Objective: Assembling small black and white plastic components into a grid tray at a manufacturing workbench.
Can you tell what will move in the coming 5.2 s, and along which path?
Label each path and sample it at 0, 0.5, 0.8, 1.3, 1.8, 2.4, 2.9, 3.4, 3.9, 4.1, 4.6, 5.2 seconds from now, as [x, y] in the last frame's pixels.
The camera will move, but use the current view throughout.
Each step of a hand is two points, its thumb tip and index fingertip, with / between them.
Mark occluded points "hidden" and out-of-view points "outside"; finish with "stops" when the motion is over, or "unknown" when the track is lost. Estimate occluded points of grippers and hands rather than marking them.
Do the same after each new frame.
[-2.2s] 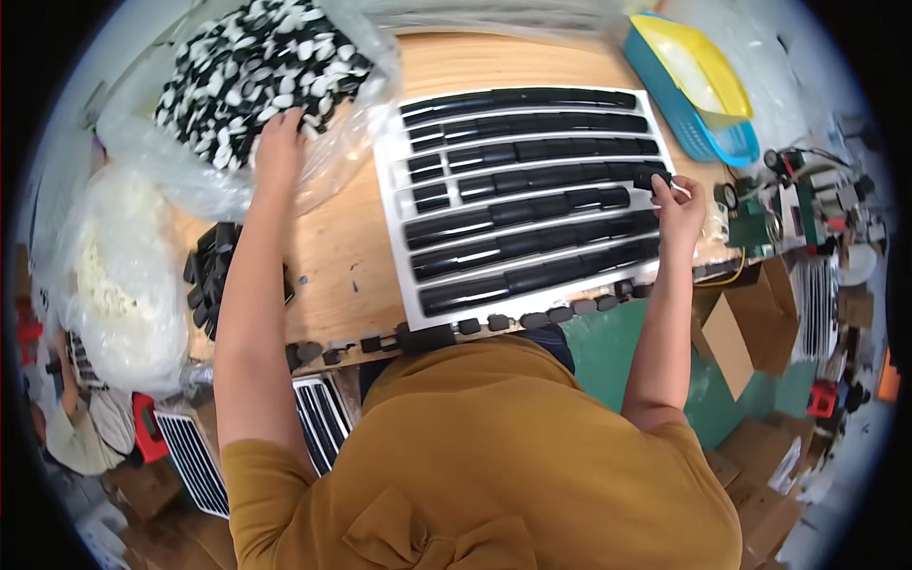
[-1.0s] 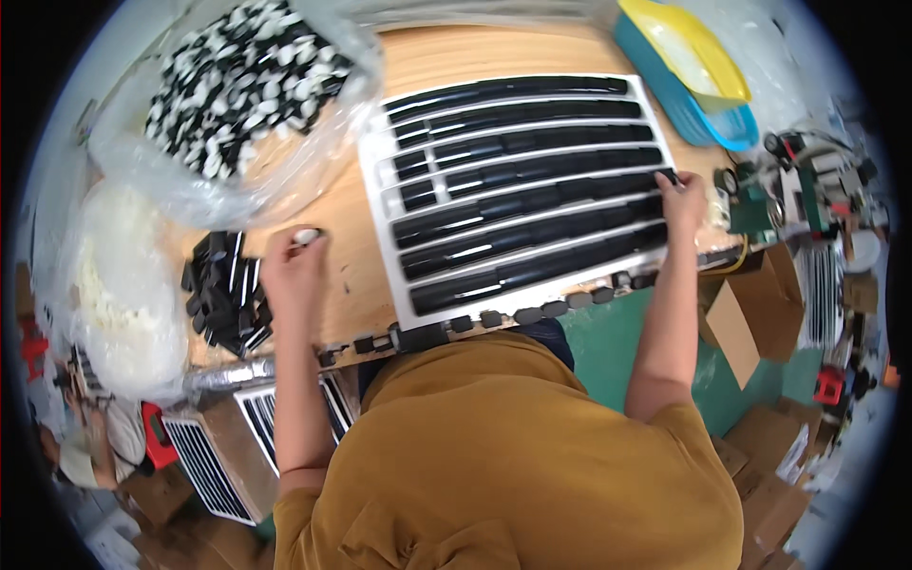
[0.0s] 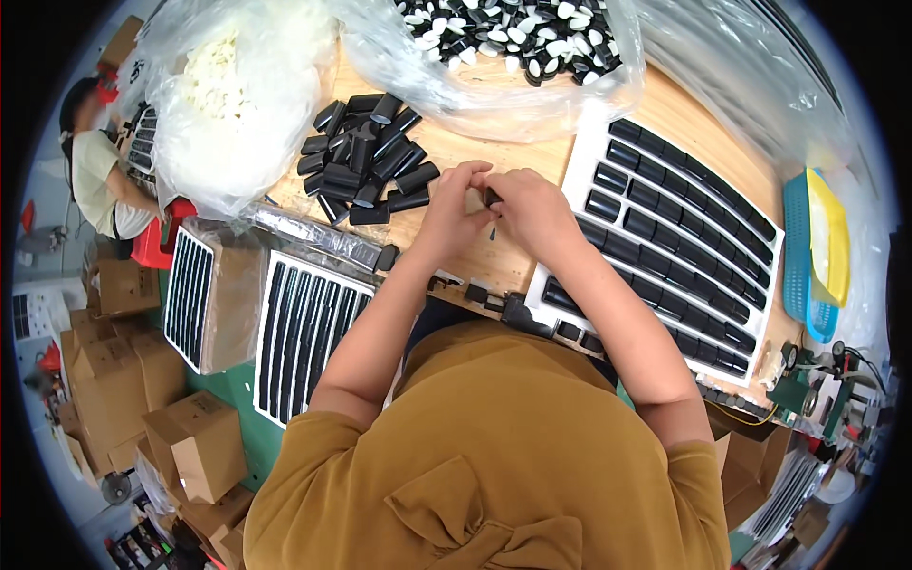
black oval plastic tube: [492, 198] [491, 195] [608, 192] [775, 322] [763, 323] [754, 323] stops
black oval plastic tube: [602, 204] [602, 204] [602, 204] [602, 204] [602, 204] [602, 204] [602, 204] [602, 204] [568, 187] [523, 179] [505, 185] [497, 191]
small black and white oval insert: hidden hidden [510, 69] [482, 152] [482, 177] [492, 180] [500, 186] [507, 188] [509, 192] [508, 192] hidden hidden
left hand: [489, 210]/[489, 171] [519, 63]/[532, 52] [504, 82]/[497, 73] [481, 155]/[478, 142] [479, 185]/[479, 171] [486, 190]/[487, 173] [494, 195]/[497, 180] [498, 199]/[504, 180] [501, 202]/[506, 185] [504, 202]/[508, 185] [502, 202]/[501, 175] [491, 201]/[497, 167]
right hand: [500, 206]/[492, 192] [498, 211]/[488, 190] [598, 196]/[595, 182] [761, 319]/[766, 325] [754, 323]/[763, 327] [754, 297]/[762, 303] [609, 210]/[622, 201] [603, 211]/[618, 196] [568, 199]/[580, 182] [528, 194]/[531, 171] [514, 198]/[511, 182] [504, 203]/[503, 182]

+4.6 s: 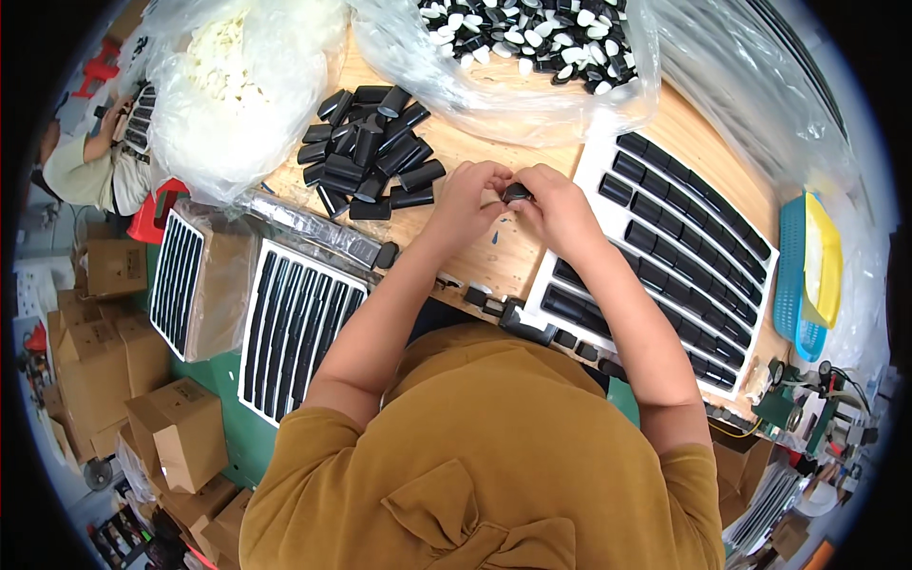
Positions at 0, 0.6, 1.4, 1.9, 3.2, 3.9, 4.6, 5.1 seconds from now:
black oval plastic tube: [517, 192] [511, 197] [418, 153] stops
black oval plastic tube: [640, 237] [640, 237] [640, 237] [639, 236] [523, 198] [575, 201] [623, 206] [598, 211]
small black and white oval insert: hidden hidden hidden [556, 69] [510, 205] hidden hidden hidden
left hand: [505, 206]/[506, 179] [493, 204]/[503, 170] [501, 157]/[499, 141] [556, 78]/[546, 71] [516, 214]/[510, 195] [542, 140]/[547, 136] [523, 69]/[529, 61] [505, 85]/[503, 70]
right hand: [519, 204]/[517, 187] [507, 208]/[508, 187] [472, 114]/[480, 103] [640, 248]/[646, 230] [523, 212]/[521, 194] [519, 221]/[518, 206] [617, 200]/[633, 192] [598, 219]/[621, 204]

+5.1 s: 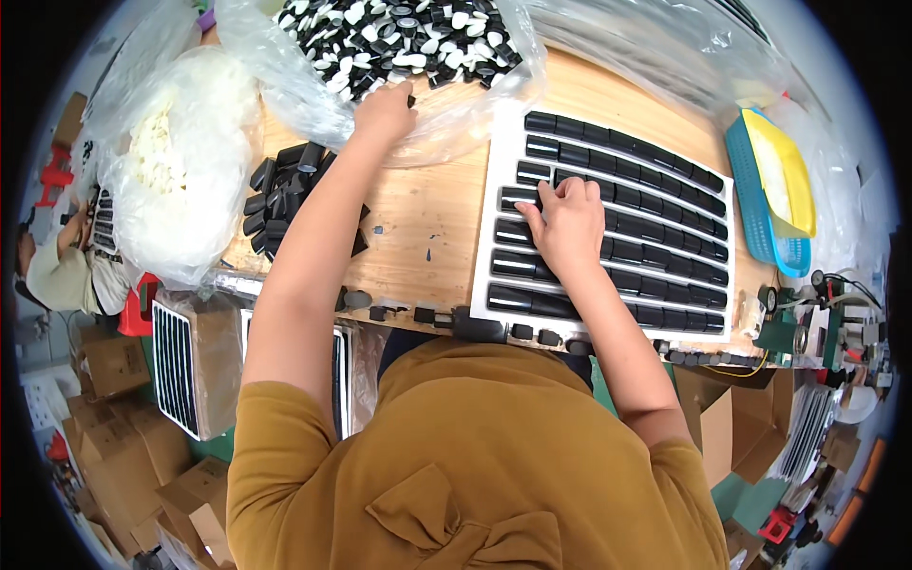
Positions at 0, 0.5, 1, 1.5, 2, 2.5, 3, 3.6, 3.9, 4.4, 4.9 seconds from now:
black oval plastic tube: [603, 217] [603, 217] [604, 217] [589, 199] [443, 216] [436, 218] [429, 221] [568, 203] stops
black oval plastic tube: [627, 225] [627, 225] [627, 225] [627, 225] [627, 225] [627, 225] [627, 225] [627, 225] [627, 225] [629, 224] [619, 199]
small black and white oval insert: [409, 100] [410, 133] [436, 216] [438, 221] [439, 224] hidden hidden hidden hidden hidden hidden
small black and white oval insert: hidden hidden hidden hidden hidden hidden hidden [403, 129] [427, 205] [435, 218] [441, 219]
left hand: [410, 108]/[405, 95] [420, 135]/[409, 124] [439, 223]/[433, 209] [437, 232]/[432, 216] [440, 230]/[434, 214] [430, 227]/[427, 212] [373, 92]/[380, 78] [406, 137]/[407, 124] [422, 210]/[424, 197] [431, 229]/[434, 211] [440, 230]/[436, 215]
right hand: [525, 207]/[544, 186] [613, 200]/[617, 194] [611, 227]/[616, 208] [587, 212]/[597, 193] [450, 226]/[446, 207] [445, 230]/[437, 215] [439, 230]/[437, 216] [570, 201]/[589, 199] [574, 206]/[591, 208] [632, 232]/[635, 213] [610, 215]/[620, 196]

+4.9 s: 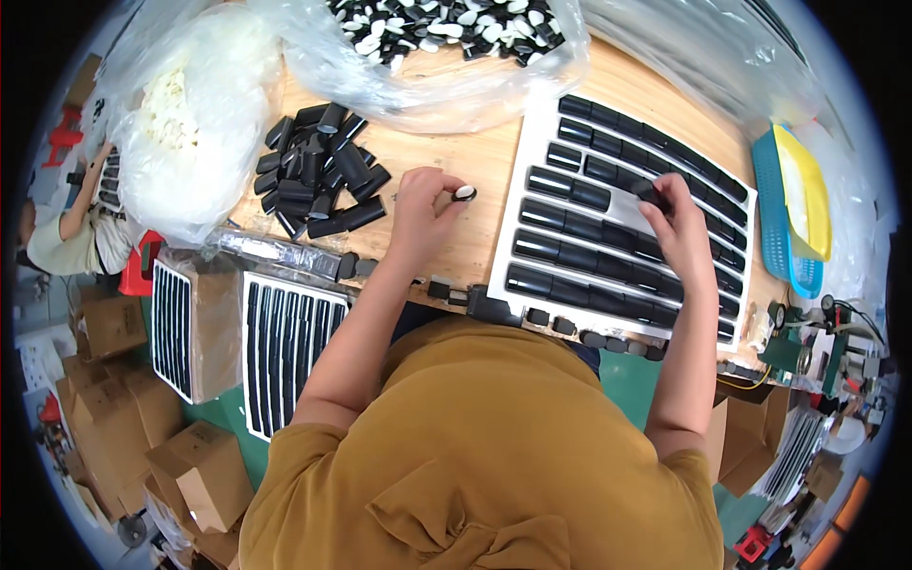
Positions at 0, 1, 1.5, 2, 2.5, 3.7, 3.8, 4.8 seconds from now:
black oval plastic tube: [650, 194] [519, 172] [513, 170] [498, 178] [469, 192] [628, 205] stops
black oval plastic tube: [685, 235] [685, 235] [685, 235] [685, 235] [685, 235] [685, 235] [685, 235] [666, 226]
small black and white oval insert: hidden hidden hidden hidden hidden [412, 57] [423, 69] [454, 197]
left hand: [462, 205]/[460, 188] [466, 207]/[467, 190] [468, 207]/[468, 190] [468, 208]/[468, 189] [462, 206]/[460, 173] [417, 57]/[403, 44] [423, 69]/[411, 55] [454, 206]/[450, 190]
right hand: [638, 209]/[649, 192] [506, 190]/[516, 167] [504, 188]/[517, 167] [499, 189]/[500, 163] [474, 205]/[464, 184] [629, 203]/[652, 212] [627, 203]/[651, 213] [665, 227]/[690, 229]

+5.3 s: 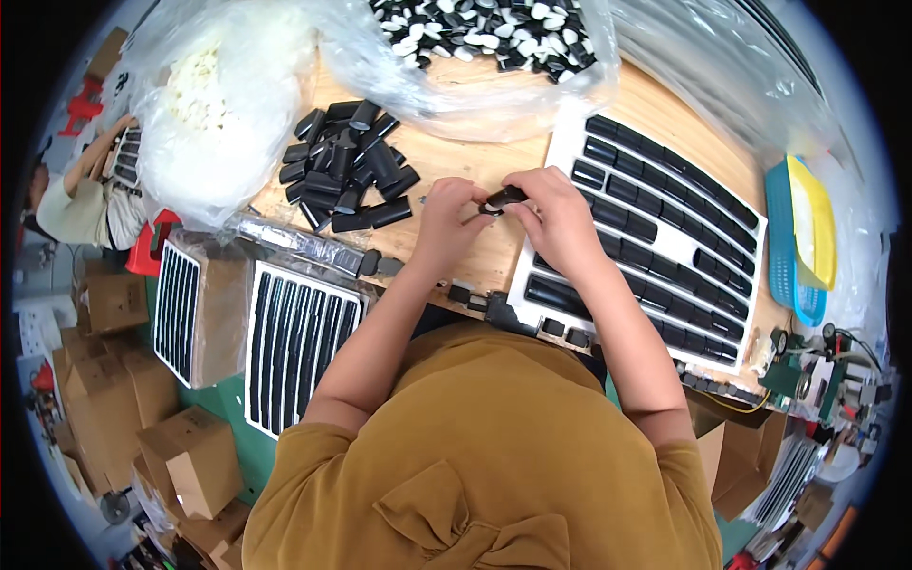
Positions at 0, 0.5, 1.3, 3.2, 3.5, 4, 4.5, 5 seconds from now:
black oval plastic tube: [504, 197] [485, 207] [683, 247] [671, 240] stops
black oval plastic tube: [705, 262] [705, 262] hidden [501, 207] [493, 210] [496, 210] [705, 254] [695, 254]
small black and white oval insert: hidden hidden [422, 70] [488, 217] [484, 216] hidden hidden hidden
left hand: [486, 219]/[484, 198] [473, 209]/[472, 183] [416, 56]/[412, 50] [489, 224]/[488, 202] [478, 220]/[485, 200] [434, 84]/[448, 75] [424, 73]/[413, 67] [455, 135]/[448, 116]
right hand: [517, 208]/[512, 185] [496, 218]/[485, 197] [687, 247]/[702, 250] [511, 218]/[508, 196] [501, 222]/[492, 201] [504, 222]/[495, 201] [705, 252]/[717, 261] [700, 258]/[704, 262]

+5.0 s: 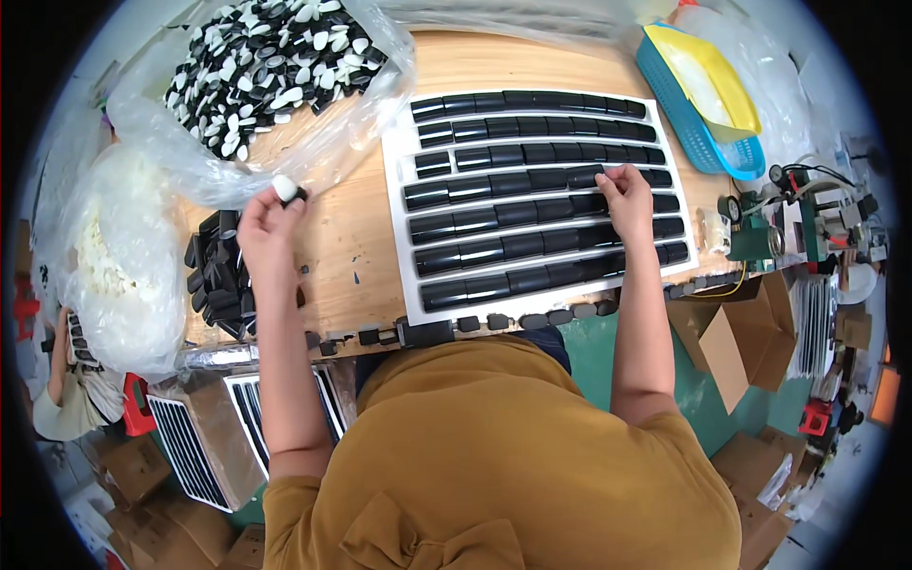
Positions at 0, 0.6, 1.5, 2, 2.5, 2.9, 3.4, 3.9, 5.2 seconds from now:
black oval plastic tube: hidden [623, 179] [413, 201] [347, 244] [346, 245] [379, 218] [619, 175] stops
black oval plastic tube: [654, 178] [654, 178] [654, 178] [654, 178] [654, 178] [654, 178] [647, 179] [641, 180] [330, 235]
small black and white oval insert: [289, 191] [348, 245] [359, 241] hidden hidden hidden hidden hidden hidden
small black and white oval insert: hidden hidden hidden hidden hidden hidden hidden [226, 156] [340, 241]
left hand: [297, 201]/[285, 187] [351, 255]/[340, 241] [362, 253]/[351, 239] [361, 253]/[346, 233] [242, 146]/[244, 144] [239, 149]/[234, 145] [239, 151]/[233, 136] [229, 157]/[226, 148] [347, 248]/[334, 227]
right hand: [598, 176]/[605, 177] [622, 177]/[638, 179] [432, 208]/[427, 180] [368, 247]/[348, 236] [364, 251]/[348, 236] [398, 222]/[395, 201] [622, 174]/[638, 175] [653, 171]/[657, 179] [350, 237]/[334, 221]

